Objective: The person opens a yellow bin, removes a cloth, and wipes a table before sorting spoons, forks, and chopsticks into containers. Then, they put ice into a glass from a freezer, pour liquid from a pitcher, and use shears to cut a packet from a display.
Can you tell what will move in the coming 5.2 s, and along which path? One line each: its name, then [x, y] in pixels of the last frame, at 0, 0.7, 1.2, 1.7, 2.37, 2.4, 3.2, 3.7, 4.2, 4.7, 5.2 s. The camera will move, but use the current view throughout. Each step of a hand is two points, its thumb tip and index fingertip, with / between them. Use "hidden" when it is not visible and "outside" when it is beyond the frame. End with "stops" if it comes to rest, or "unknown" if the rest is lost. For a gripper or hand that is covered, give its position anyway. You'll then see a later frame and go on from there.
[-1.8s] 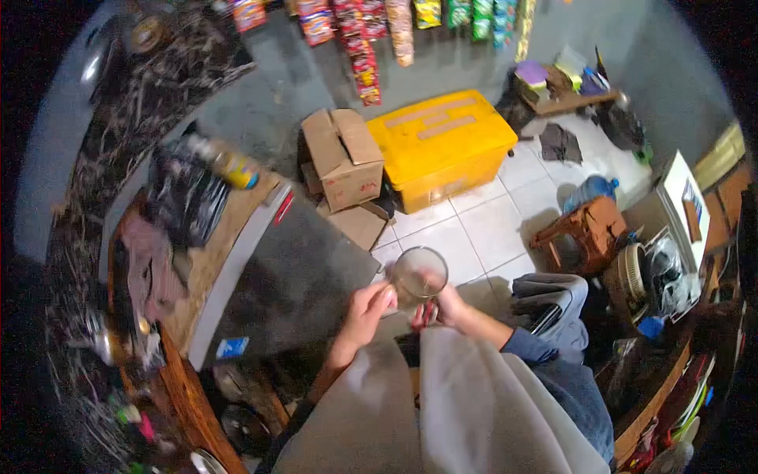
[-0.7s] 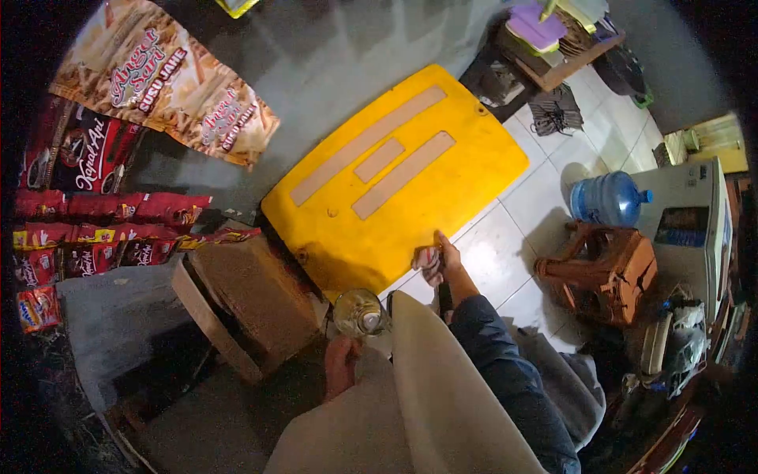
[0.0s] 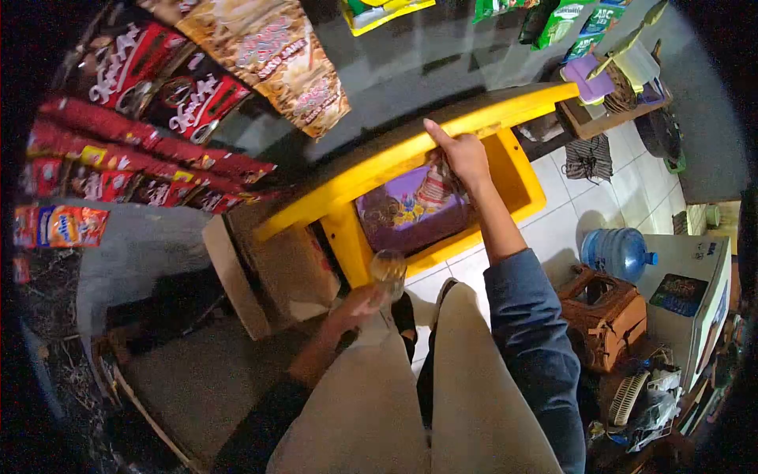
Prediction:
clear glass mug: [387, 273] [388, 219] hidden hidden hidden hidden hidden hidden hidden hidden hidden
yellow cooler bin lid: [415, 148] [413, 154] [440, 187] [439, 195] [439, 195] [439, 195] [439, 195] hidden hidden hidden hidden
red-striped dish cloth: [436, 186] [430, 185] [444, 255] [439, 278] [519, 395] [512, 412] outside outside outside outside outside
left hand: [374, 292]/[377, 297] [395, 257]/[394, 253] [382, 300]/[380, 294] [383, 276]/[391, 273] [515, 411]/[550, 384] [513, 433]/[553, 415] outside outside outside unknown
right hand: [428, 126]/[440, 157] [425, 133]/[435, 158] [457, 212]/[453, 222] [454, 255]/[457, 251] [526, 451]/[549, 436] [520, 460]/[541, 449] outside outside outside unknown

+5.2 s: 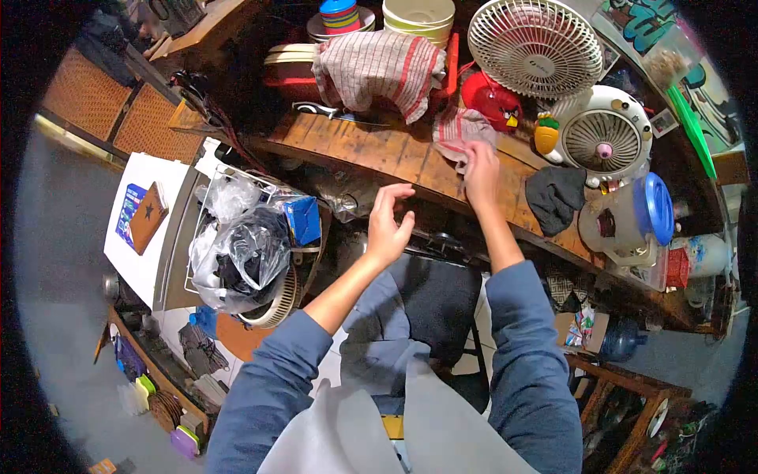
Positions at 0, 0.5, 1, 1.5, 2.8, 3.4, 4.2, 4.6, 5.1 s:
red-striped dish cloth: [462, 133] [433, 281] [367, 271] [386, 299] [378, 332] [316, 165] [311, 71] stops
thin red cord: hidden [427, 175] [409, 175] [411, 177] [474, 142] stops
knife with black-and-white handle: [326, 111] [326, 111] [326, 111] [326, 111] [326, 111] [326, 111] [326, 111] [311, 105] [348, 177]
left hand: [412, 216]/[408, 191] [418, 279]/[429, 271] [399, 295]/[387, 288] [379, 296]/[385, 308] [386, 328]/[377, 337] [220, 107]/[222, 125] [303, 99]/[283, 88] [324, 131]/[317, 126] [285, 154]/[272, 143]
right hand: [466, 149]/[469, 146] [438, 283]/[444, 254] [385, 330]/[391, 281] [390, 239]/[380, 238] [379, 357]/[378, 317] [384, 173]/[396, 165] [329, 142]/[325, 129] [322, 125]/[323, 111] [360, 170]/[354, 159]

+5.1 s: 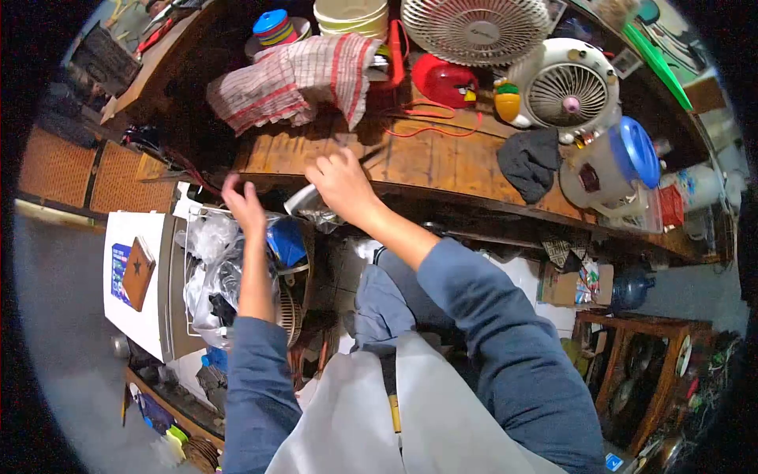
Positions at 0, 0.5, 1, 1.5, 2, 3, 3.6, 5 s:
knife with black-and-white handle: [314, 192] [444, 294] [510, 318] [632, 337] [692, 292] [674, 190] [678, 184] [672, 194]
long steel knife: hidden hidden hidden hidden [657, 236] [660, 164] [688, 156] [676, 181]
red plastic utensil basket: [670, 206] [670, 206] [670, 206] [670, 206] [670, 206] [670, 206] [670, 206] [672, 186]
left hand: [249, 183]/[235, 175] [256, 158]/[239, 144] [357, 210]/[343, 186] [592, 324]/[594, 306] [652, 254]/[657, 245] [661, 161]/[659, 152] [690, 149]/[687, 144] [676, 203]/[677, 186]
right hand: [324, 182]/[316, 172] [443, 283]/[440, 278] [502, 316]/[507, 309] [636, 339]/[636, 333] [699, 305]/[697, 296] [671, 189]/[669, 191] [678, 187]/[680, 182] [676, 192]/[676, 182]

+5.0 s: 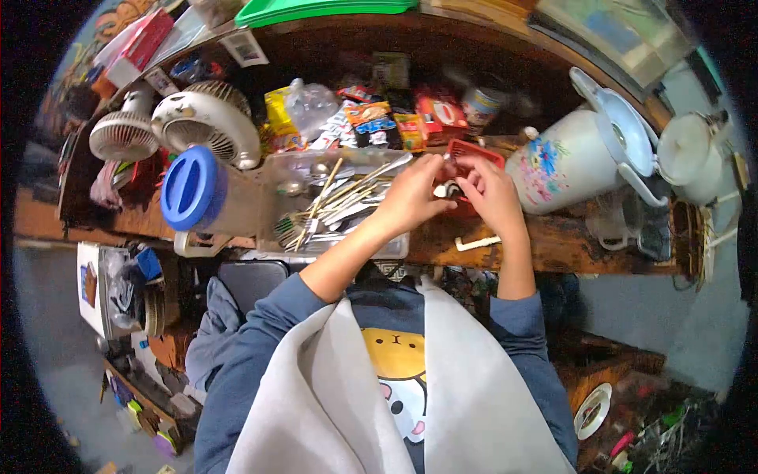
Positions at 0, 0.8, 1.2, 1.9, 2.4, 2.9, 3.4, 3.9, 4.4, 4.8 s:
red plastic utensil basket: [474, 169] [464, 182] stops
wooden chopstick: [322, 196] [326, 186] [302, 167] [270, 141] [485, 139] [464, 152] stops
wooden chopstick: hidden hidden [352, 187] [422, 198] [502, 160] [476, 154] stops
metal fork: hidden hidden hidden hidden hidden hidden hidden [303, 215] [309, 151] [484, 128]
metal fork: hidden hidden hidden hidden hidden hidden hidden [360, 217] [528, 179] [513, 182]
left hand: [453, 203]/[450, 170] [319, 215]/[309, 213] [305, 199]/[303, 198] [301, 167]/[295, 148] [484, 151]/[485, 139] [319, 181]/[315, 167] [306, 240]/[298, 221] [301, 226]/[299, 213] [313, 126]/[323, 109] [485, 106]/[485, 92]
right hand: [463, 180]/[465, 160] [329, 209]/[326, 203] [334, 203]/[336, 203] [408, 202]/[417, 196] [503, 167]/[509, 162] [379, 252]/[369, 245] [341, 225]/[335, 216] [373, 220]/[369, 209] [526, 177]/[534, 173] [506, 173]/[510, 168]

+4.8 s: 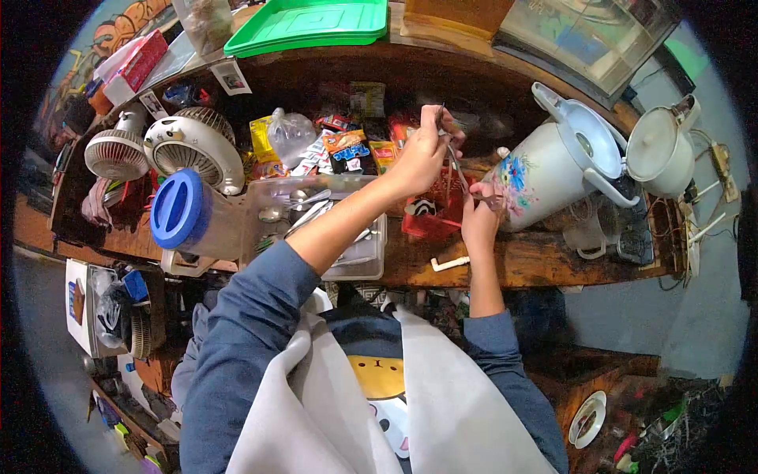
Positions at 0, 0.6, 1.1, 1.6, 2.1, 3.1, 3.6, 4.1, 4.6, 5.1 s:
wooden chopstick: hidden hidden hidden [338, 209] [304, 242] [452, 183] stops
metal fork: hidden hidden hidden hidden hidden hidden hidden [268, 232] [267, 183] [444, 162]
metal fork: hidden hidden hidden hidden hidden hidden hidden [296, 234] [386, 225] [487, 193]
left hand: [449, 127]/[448, 114] [398, 160]/[380, 129] [270, 243]/[265, 230] [280, 254]/[278, 243] [262, 256]/[254, 241] [372, 182]/[377, 164] [268, 244]/[267, 237] [265, 236]/[267, 226] [266, 196]/[267, 190] [448, 142]/[458, 134]
right hand: [476, 191]/[480, 186] [463, 177]/[477, 167] [308, 235]/[307, 235] [311, 231]/[312, 232] [315, 219]/[319, 214] [451, 224]/[464, 210] [293, 241]/[290, 240] [300, 232]/[300, 232] [380, 231]/[392, 208] [495, 191]/[502, 186]

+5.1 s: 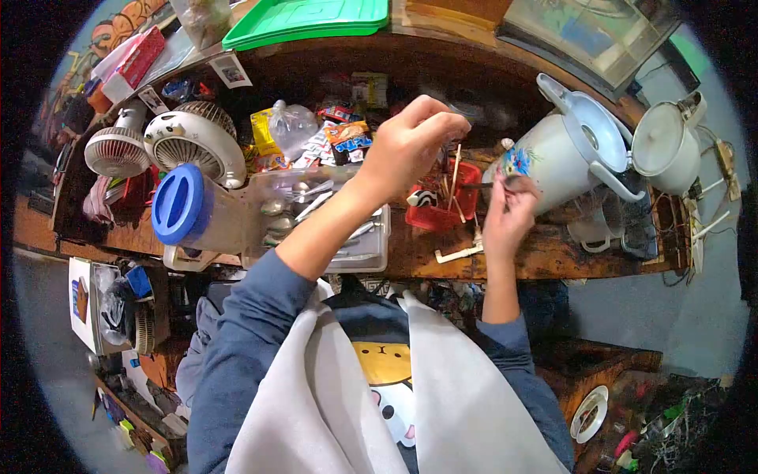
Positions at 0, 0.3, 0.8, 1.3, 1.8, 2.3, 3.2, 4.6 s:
metal fork: [448, 154] [445, 172] hidden hidden hidden hidden hidden hidden
metal fork: [491, 185] [484, 170] hidden hidden hidden hidden hidden hidden
wooden chopstick: [325, 208] [325, 208] [325, 208] [334, 200] [323, 210] [519, 191] hidden hidden
metal spoon: hidden hidden hidden hidden hidden hidden [273, 211] [428, 151]
metal spoon: hidden hidden hidden hidden hidden hidden [302, 216] [493, 190]
left hand: [452, 134]/[463, 126] [447, 165]/[452, 156] [267, 204]/[267, 194] [278, 223]/[279, 203] [248, 200]/[247, 193] [445, 141]/[458, 131] [277, 239]/[277, 225] [420, 127]/[425, 117]
right hand: [499, 183]/[507, 178] [484, 171]/[486, 167] [382, 205]/[374, 197] [309, 227]/[302, 221] [326, 213]/[322, 204] [515, 193]/[550, 182] [310, 230]/[303, 226] [493, 185]/[504, 172]

